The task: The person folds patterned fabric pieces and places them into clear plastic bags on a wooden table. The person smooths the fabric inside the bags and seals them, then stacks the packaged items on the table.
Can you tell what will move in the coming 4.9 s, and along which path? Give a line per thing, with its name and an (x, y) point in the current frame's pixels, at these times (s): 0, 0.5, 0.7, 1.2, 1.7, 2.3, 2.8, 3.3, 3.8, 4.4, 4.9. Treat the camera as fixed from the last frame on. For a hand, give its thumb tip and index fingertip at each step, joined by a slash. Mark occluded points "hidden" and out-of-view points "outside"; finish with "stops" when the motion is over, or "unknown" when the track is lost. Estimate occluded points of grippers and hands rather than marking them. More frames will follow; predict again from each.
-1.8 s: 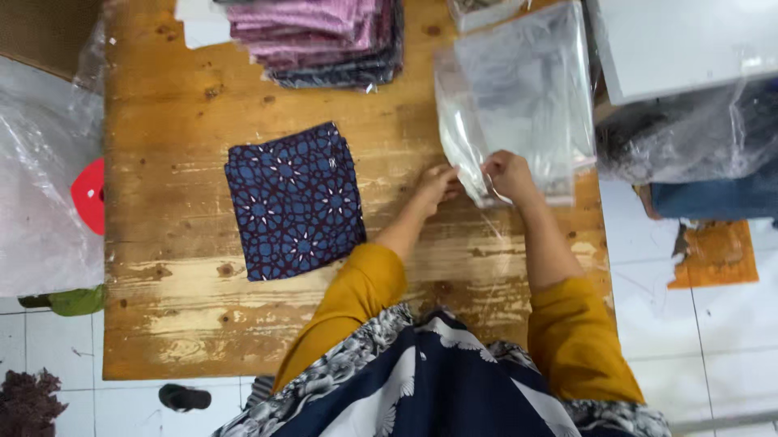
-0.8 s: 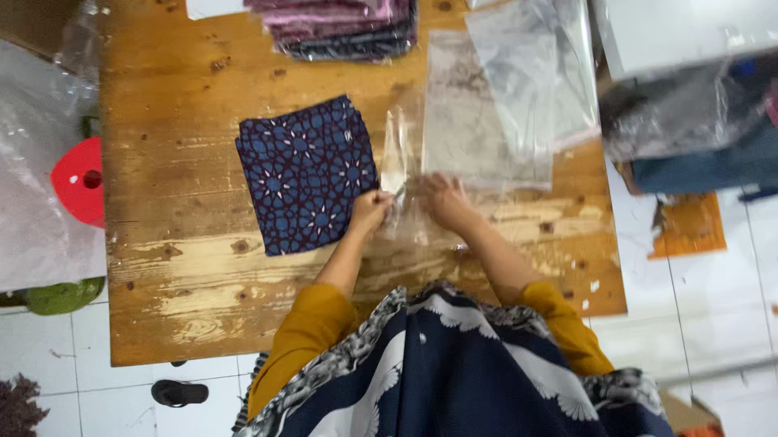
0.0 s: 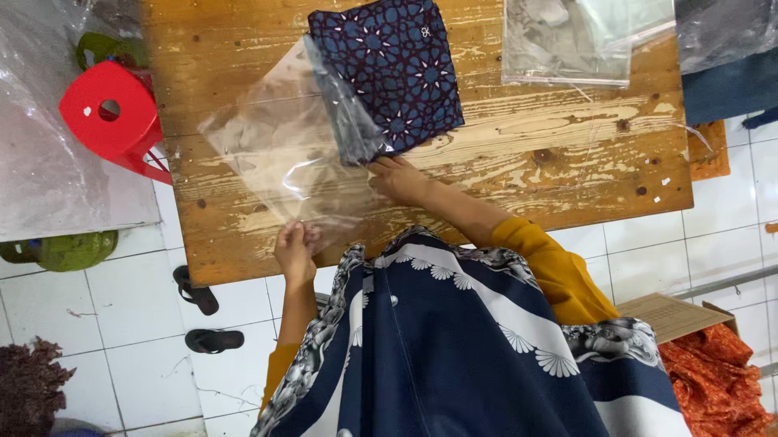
navy patterned folded fabric: (387, 76) (387, 76) (393, 79) (397, 91) (403, 81) (405, 83) (406, 75) (464, 54) (474, 168) (442, 188) (422, 168)
clear plastic bag: (292, 143) (271, 169) (281, 174) (282, 165) (282, 165) (282, 165) (282, 165) (292, 161) (280, 163) (286, 159) (286, 160)
left hand: (298, 225)/(300, 225) (263, 243)/(249, 244) (263, 244)/(248, 251) (344, 69)/(323, 63) (349, 67)/(339, 61) (352, 68)/(343, 58) (387, 44)/(393, 51) (347, 227)/(341, 214) (311, 209)/(324, 197) (309, 194)/(318, 185) (338, 210)/(332, 175)
right hand: (379, 195)/(372, 183) (457, 83)/(466, 69) (452, 67)/(475, 52) (439, 59)/(454, 45) (437, 50)/(450, 35) (440, 54)/(445, 36) (397, 70)/(409, 34) (473, 60)/(475, 30) (485, 162)/(489, 126) (453, 186)/(454, 152) (439, 180)/(442, 152)

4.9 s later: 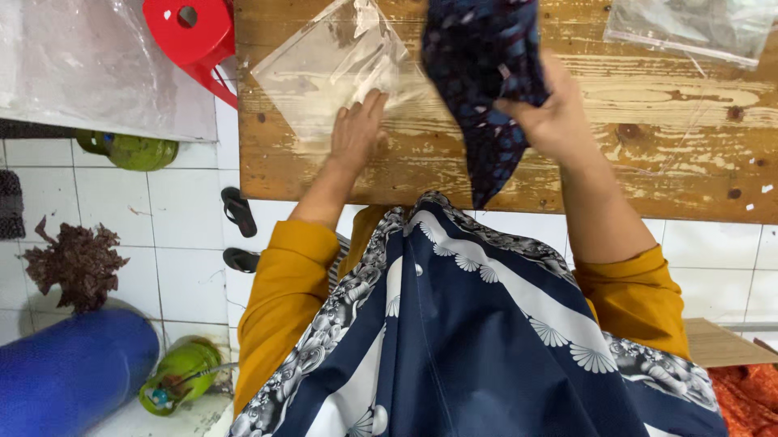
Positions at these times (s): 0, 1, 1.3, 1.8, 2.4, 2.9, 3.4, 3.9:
navy patterned folded fabric: (484, 85) (434, 151) (431, 155) (414, 141) (404, 129) (410, 120) (413, 105) (425, 123)
clear plastic bag: (338, 73) (349, 72) (342, 63) (369, 56) (368, 42) (376, 43) (373, 31) (342, 38)
left hand: (380, 136)/(382, 95) (397, 136)/(415, 106) (381, 126)/(399, 89) (396, 133)/(428, 107) (377, 119)/(370, 108) (377, 115)/(354, 98) (354, 87)/(341, 63) (390, 129)/(391, 104)
right hand: (498, 106)/(510, 72) (417, 141)/(415, 121) (422, 137)/(412, 114) (395, 132)/(393, 95) (406, 111)/(410, 69) (417, 101)/(425, 60) (431, 100)/(446, 53) (440, 120)/(450, 81)

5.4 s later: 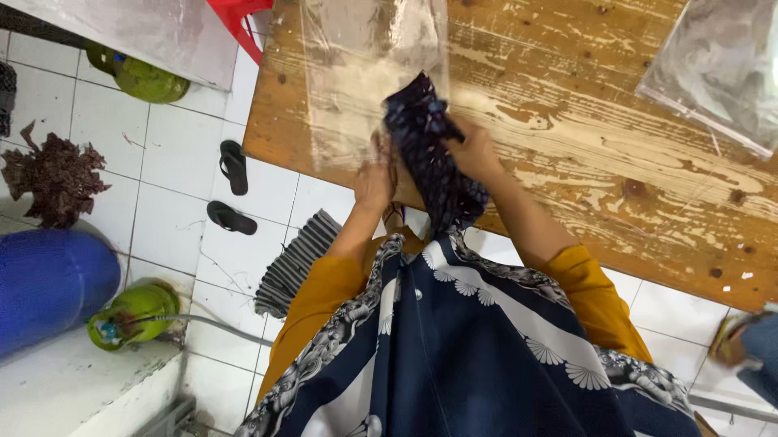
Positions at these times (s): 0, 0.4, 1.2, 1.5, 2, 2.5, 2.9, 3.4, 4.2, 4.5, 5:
navy patterned folded fabric: (434, 152) (443, 146) (434, 170) (432, 162) (422, 165) (416, 163) (421, 146) (436, 132) (415, 130) stops
clear plastic bag: (371, 73) (368, 80) (388, 62) (392, 44) (388, 54) (371, 63) (366, 52) (372, 47) (375, 80) (374, 83) (371, 73)
left hand: (390, 166)/(381, 141) (375, 153)/(379, 120) (377, 124)/(366, 82) (391, 108)/(388, 102) (414, 142)/(412, 135) (416, 152)/(416, 150) (404, 150)/(410, 145) (399, 151)/(402, 128) (349, 144)/(334, 133) (352, 140)/(348, 137) (397, 175)/(383, 142)
right hand: (446, 140)/(447, 114) (465, 148)/(463, 119) (437, 156)/(429, 129) (433, 147)/(438, 123) (419, 141)/(425, 107) (408, 143)/(405, 113) (411, 132)/(404, 87) (425, 125)/(418, 88) (427, 129)/(450, 87) (421, 150)/(413, 129) (396, 141)/(390, 139)

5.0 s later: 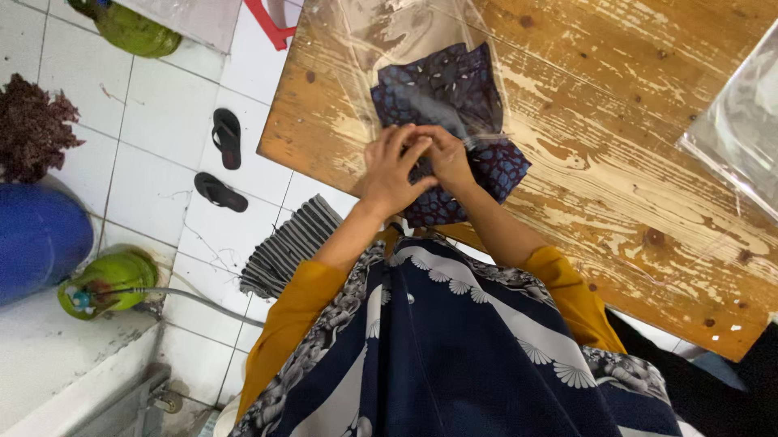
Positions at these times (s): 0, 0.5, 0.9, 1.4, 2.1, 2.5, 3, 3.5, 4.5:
navy patterned folded fabric: (446, 131) (459, 136) (461, 142) (450, 136) (446, 131) (449, 129) (451, 133) (451, 133) (441, 135)
clear plastic bag: (416, 67) (418, 77) (427, 86) (407, 84) (411, 76) (412, 76) (415, 82) (412, 82) (406, 81)
left hand: (426, 179)/(418, 144) (393, 145)/(385, 128) (368, 117)/(375, 115) (346, 115)/(362, 114) (380, 113)/(359, 100) (378, 113)/(363, 101) (381, 114)/(367, 100) (382, 117)/(373, 108) (393, 172)/(383, 171)
right hand: (426, 141)/(420, 138) (401, 135)/(406, 114) (406, 140)/(407, 128) (417, 145)/(402, 123) (432, 136)/(426, 106) (429, 121)/(445, 85) (448, 119)/(453, 111) (455, 121)/(458, 105) (494, 119)/(502, 115)

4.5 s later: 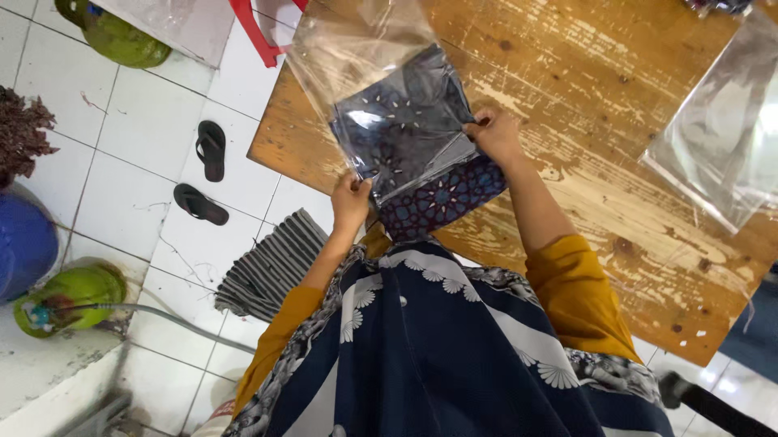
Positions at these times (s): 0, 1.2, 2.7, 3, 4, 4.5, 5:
navy patterned folded fabric: (417, 143) (451, 144) (502, 236) (513, 236) (475, 147) (514, 178) (548, 236)
clear plastic bag: (383, 91) (452, 101) (504, 192) (508, 194) (474, 114) (509, 133) (546, 216)
left hand: (370, 179)/(361, 178) (387, 167)/(380, 157) (424, 228)/(434, 232) (437, 222)/(433, 227) (424, 188)/(411, 183) (442, 172)/(441, 177) (462, 213)/(467, 215)
right hand: (468, 130)/(475, 126) (504, 155)/(500, 150) (586, 222)/(560, 226) (591, 225)/(565, 229) (539, 178)/(543, 168) (601, 162)/(586, 157) (658, 212)/(632, 218)

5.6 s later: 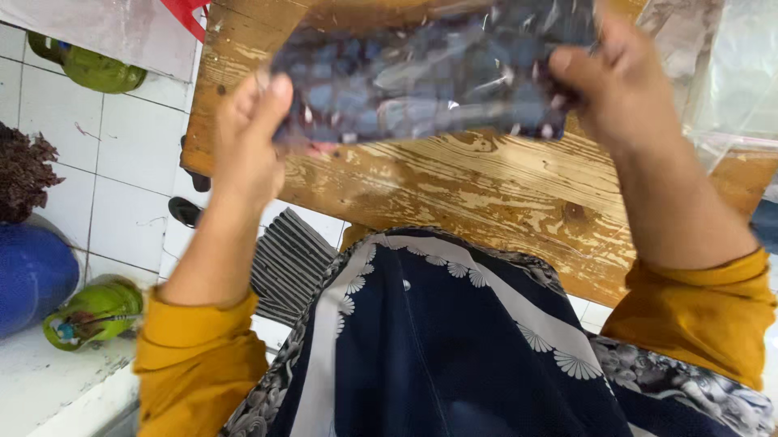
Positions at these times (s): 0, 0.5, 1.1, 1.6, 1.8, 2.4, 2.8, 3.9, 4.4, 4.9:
navy patterned folded fabric: (432, 75) (397, 105) (420, 103) (421, 97) (422, 75) (403, 89) (399, 88) (390, 116) (391, 115) (393, 98)
clear plastic bag: (432, 70) (394, 102) (419, 99) (420, 95) (421, 79) (403, 89) (398, 88) (391, 119) (391, 117) (394, 101)
left hand: (281, 86)/(301, 94) (344, 177)/(341, 176) (326, 123)/(329, 138) (306, 88)/(314, 104) (307, 101)/(296, 113) (421, 178)/(426, 162) (427, 157)/(427, 148) (398, 46)/(417, 35) (403, 48)/(426, 39) (381, 11)/outside
right hand: (558, 66)/(544, 36) (498, 146)/(498, 143) (495, 90)/(495, 87) (534, 44)/(526, 56) (531, 47)/(524, 48) (491, 167)/(492, 153) (419, 177)/(424, 144) (396, 93)/(409, 56) (388, 101)/(401, 65) (412, 171)/(414, 140)

